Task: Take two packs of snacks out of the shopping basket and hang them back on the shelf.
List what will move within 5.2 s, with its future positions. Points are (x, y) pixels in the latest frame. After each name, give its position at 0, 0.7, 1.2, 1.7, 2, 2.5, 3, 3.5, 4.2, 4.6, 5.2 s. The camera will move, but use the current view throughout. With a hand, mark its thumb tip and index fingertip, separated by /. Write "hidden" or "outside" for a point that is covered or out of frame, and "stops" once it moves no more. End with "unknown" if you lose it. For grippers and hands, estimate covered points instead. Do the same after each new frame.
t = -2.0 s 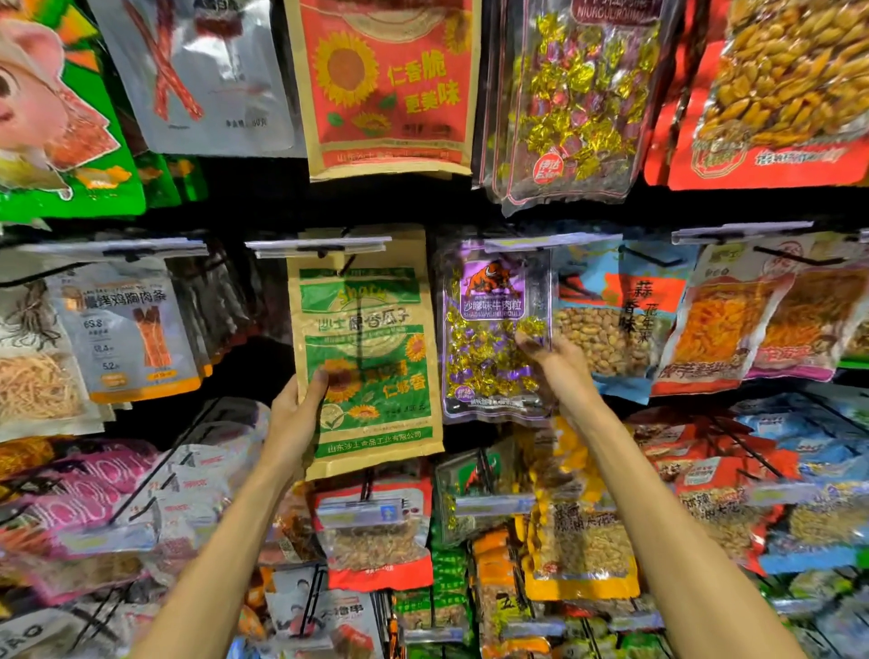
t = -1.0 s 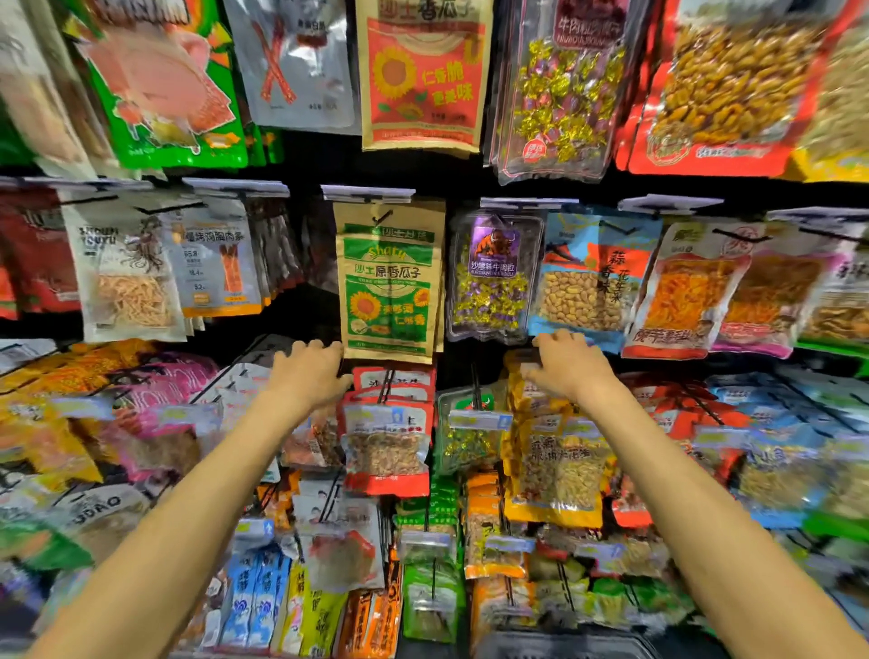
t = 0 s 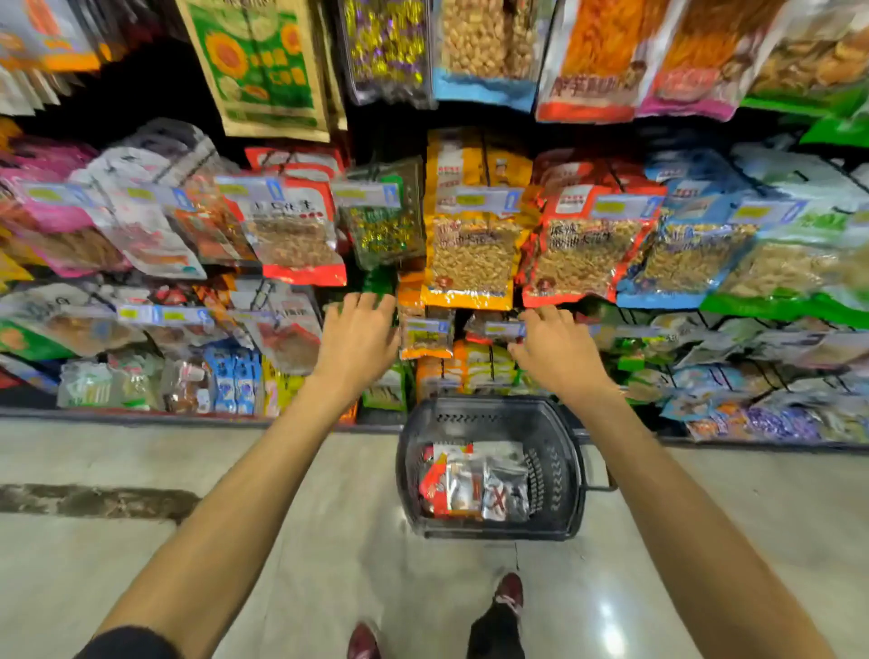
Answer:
silver and orange chicken strip pouch: (464, 485) (464, 485) (464, 485) (465, 480) (465, 481) (452, 453) (428, 407) (295, 597) outside outside outside
silver jerky pouch with red X picture: (505, 490) (505, 490) (505, 490) (505, 487) (497, 482) (514, 456) (514, 389) (445, 440) (244, 540) (211, 305) (122, 134)
left hand: (402, 337)/(390, 317) (453, 457)/(444, 442) (454, 490)/(448, 481) (459, 486)/(441, 479) (468, 486)/(465, 486) (450, 458)/(450, 464) (418, 430)/(425, 430) (246, 647)/(268, 616) outside outside outside
right hand: (513, 345)/(528, 322) (534, 464)/(537, 450) (510, 496)/(517, 491) (501, 501)/(517, 500) (504, 488)/(513, 490) (524, 465)/(529, 464) (536, 403)/(538, 409) (486, 438)/(491, 461) (290, 534)/(269, 556) (228, 298)/(226, 289) (131, 113)/(127, 124)

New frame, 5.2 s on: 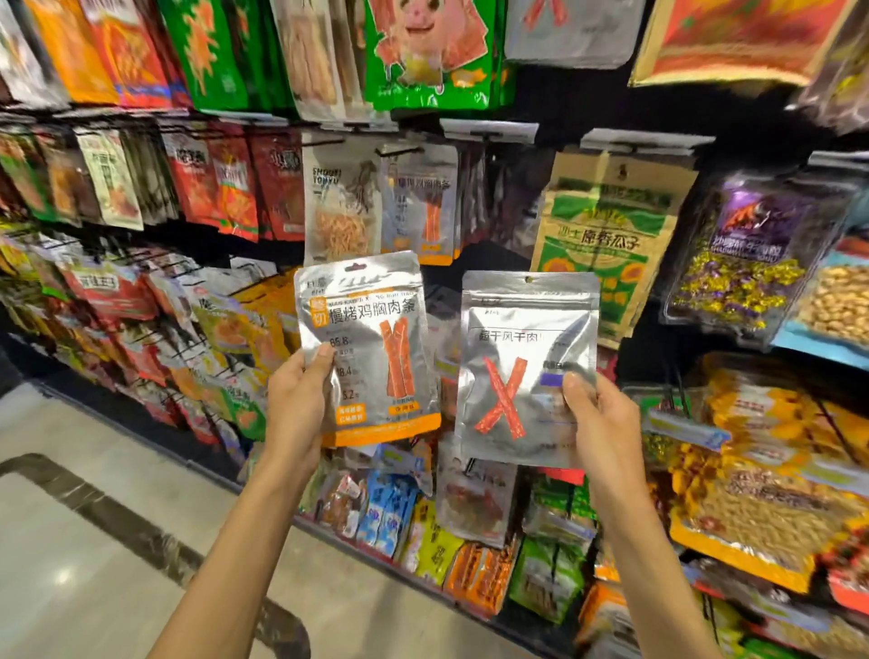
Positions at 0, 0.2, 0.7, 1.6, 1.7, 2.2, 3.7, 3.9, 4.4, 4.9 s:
silver and orange chicken strip pouch: (368, 349) (361, 294) (365, 220) (376, 220) (377, 220) (397, 215) (392, 211) (392, 211) (392, 211) hidden
silver jerky pouch with red X picture: (527, 368) (519, 327) (502, 273) (503, 247) (507, 248) (513, 239) stops
left hand: (328, 337)/(346, 344) (324, 284)/(327, 308) (334, 210)/(333, 235) (349, 208)/(355, 222) (351, 207)/(356, 223) (372, 206)/(375, 227) (362, 241)/(349, 235) (403, 256)/(387, 237) (594, 365)/(575, 330) (854, 485)/(819, 439)
right hand: (562, 365)/(543, 367) (543, 323)/(529, 325) (506, 266)/(497, 260) (501, 234)/(491, 238) (502, 238)/(497, 259) (521, 233)/(511, 247) (556, 298)/(584, 276) (612, 341)/(645, 317) outside outside

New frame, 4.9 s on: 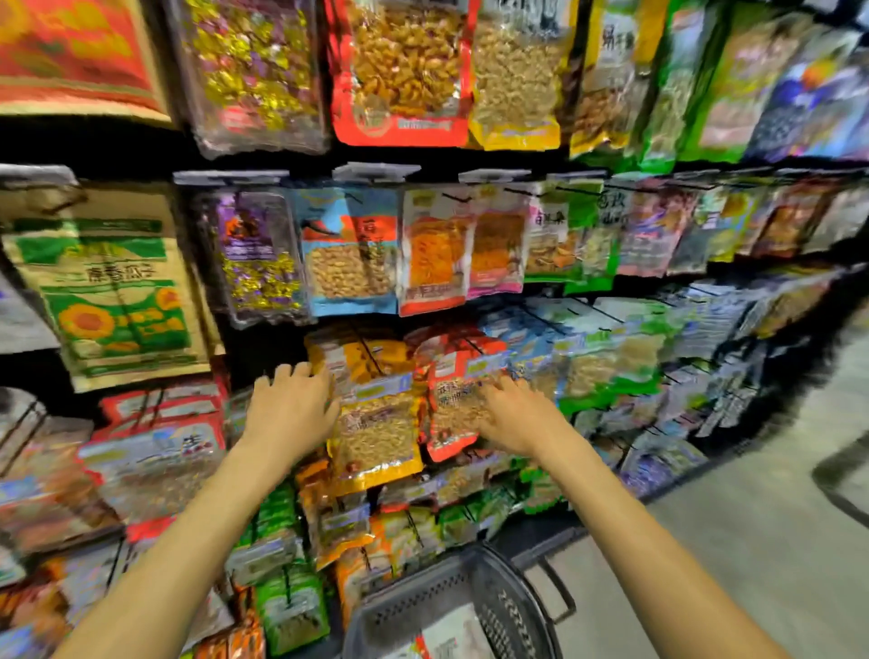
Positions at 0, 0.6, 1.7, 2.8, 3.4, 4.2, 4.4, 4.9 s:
pale Shousi Youyu shredded squid pouch: (458, 636) (458, 636) (458, 636) (457, 656) (458, 630) (496, 541) (499, 550) outside
left hand: (341, 396)/(323, 374) (412, 470)/(393, 453) outside outside outside (414, 658)/outside outside outside
right hand: (474, 417)/(482, 383) (503, 474)/(502, 453) (485, 654)/(487, 646) outside/(481, 657) (470, 637)/(473, 637) (492, 547)/(482, 537) (489, 540)/(484, 538) (492, 652)/(472, 634)

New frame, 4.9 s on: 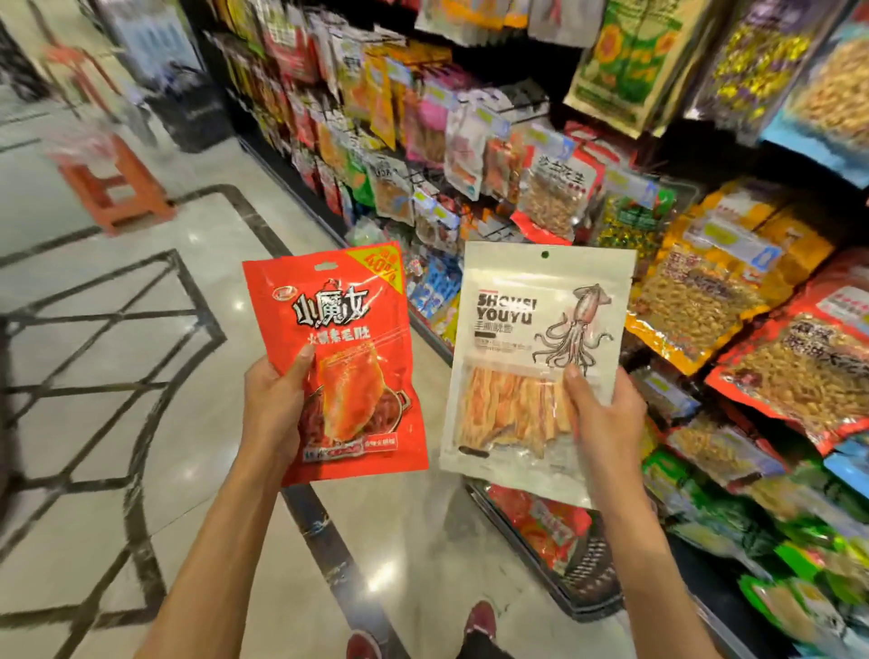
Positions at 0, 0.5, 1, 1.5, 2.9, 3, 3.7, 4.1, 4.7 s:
red Xiaomonü snack pouch with yellow corner: (341, 361) (184, 336) (187, 196) (203, 96) outside outside outside outside outside
pale Shousi Youyu shredded squid pouch: (534, 370) (391, 327) (370, 197) (350, 116) (411, 27) (412, 25) (412, 9) (420, 2) (435, 3)
left hand: (303, 344)/(311, 338) (155, 312)/(164, 308) (163, 172)/(169, 167) (182, 79)/(187, 76) outside outside outside outside outside
right hand: (562, 369)/(565, 353) (394, 320)/(401, 308) (363, 169)/(370, 159) (337, 85)/(341, 77) outside outside outside outside outside

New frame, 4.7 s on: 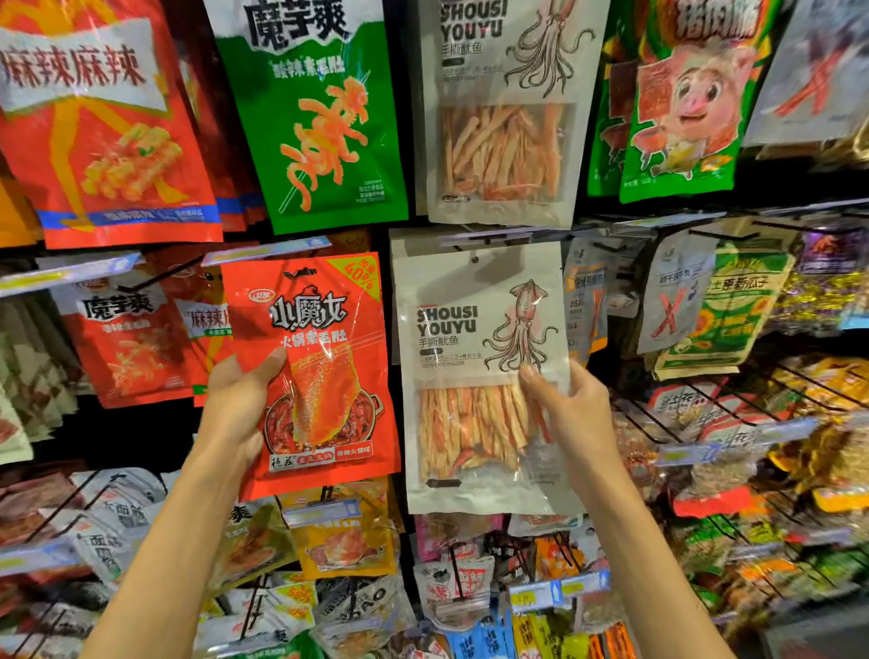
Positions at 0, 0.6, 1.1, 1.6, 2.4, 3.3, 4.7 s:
red Xiaomonü snack pouch with yellow corner: (314, 374) (323, 360) (332, 336) (324, 341) (308, 320) hidden hidden
pale Shousi Youyu shredded squid pouch: (486, 378) (476, 362) (470, 349) (464, 342) (471, 334) (471, 334) hidden
left hand: (285, 347)/(290, 344) (292, 337)/(297, 333) (305, 320)/(312, 327) (307, 318)/(310, 325) (306, 395)/(300, 362) outside outside
right hand: (523, 368)/(526, 354) (511, 350)/(506, 350) (494, 332)/(487, 324) (482, 334)/(474, 328) (511, 401)/(529, 380) outside outside

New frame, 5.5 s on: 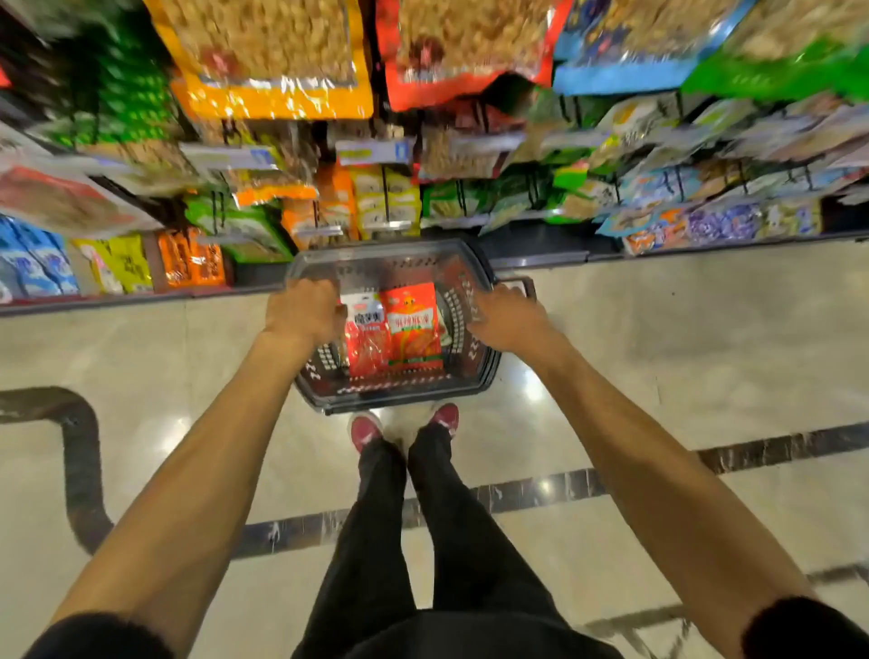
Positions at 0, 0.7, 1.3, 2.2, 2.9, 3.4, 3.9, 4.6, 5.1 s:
red and white konjac snack pouch: (365, 333) (365, 333) (367, 332) (332, 338) (46, 606) outside hidden hidden hidden
red spicy strip pouch with yellow alien: (413, 327) (413, 327) (413, 326) (408, 322) (333, 354) outside outside hidden hidden
left hand: (342, 306)/(327, 294) (350, 333)/(345, 330) (362, 331)/(351, 329) (331, 338)/(332, 344) (104, 547)/(109, 527) outside unknown
right hand: (470, 321)/(478, 302) (418, 333)/(428, 326) (422, 326)/(429, 320) (413, 324)/(419, 320) (365, 346)/(355, 330) outside outside unknown

